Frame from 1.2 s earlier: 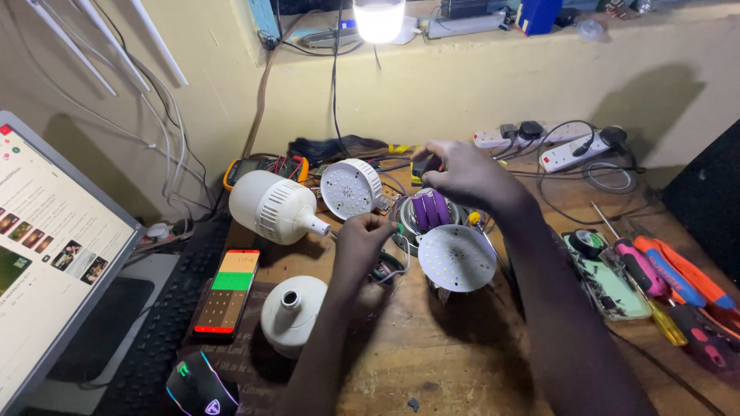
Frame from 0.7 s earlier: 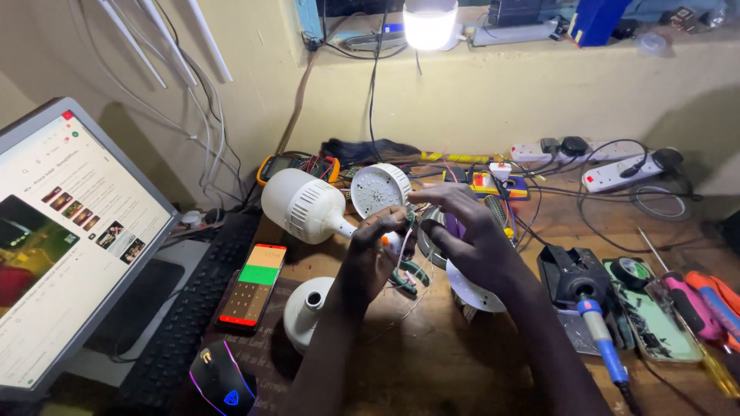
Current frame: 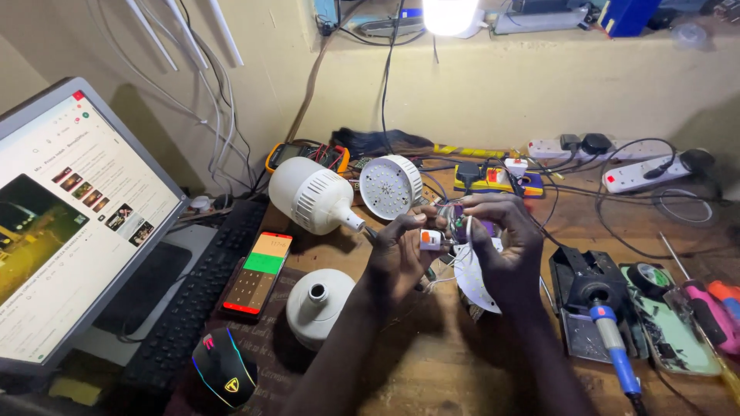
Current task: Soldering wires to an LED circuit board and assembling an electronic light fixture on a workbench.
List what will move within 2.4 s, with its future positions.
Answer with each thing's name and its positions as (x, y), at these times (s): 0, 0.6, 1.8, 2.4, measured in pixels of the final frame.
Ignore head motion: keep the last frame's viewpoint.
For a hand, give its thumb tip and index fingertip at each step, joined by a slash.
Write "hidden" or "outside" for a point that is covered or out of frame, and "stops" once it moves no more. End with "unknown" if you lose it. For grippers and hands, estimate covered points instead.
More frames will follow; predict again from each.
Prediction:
small white bulb socket with orange button and wires: (430, 239) (424, 221) (422, 211) (419, 210)
left hand: (427, 218)/(436, 212) (446, 227)/(424, 205) (434, 221)/(413, 196) (432, 222)/(406, 197)
right hand: (467, 218)/(466, 215) (488, 224)/(495, 230) (492, 232)/(496, 236) (473, 226)/(473, 228)

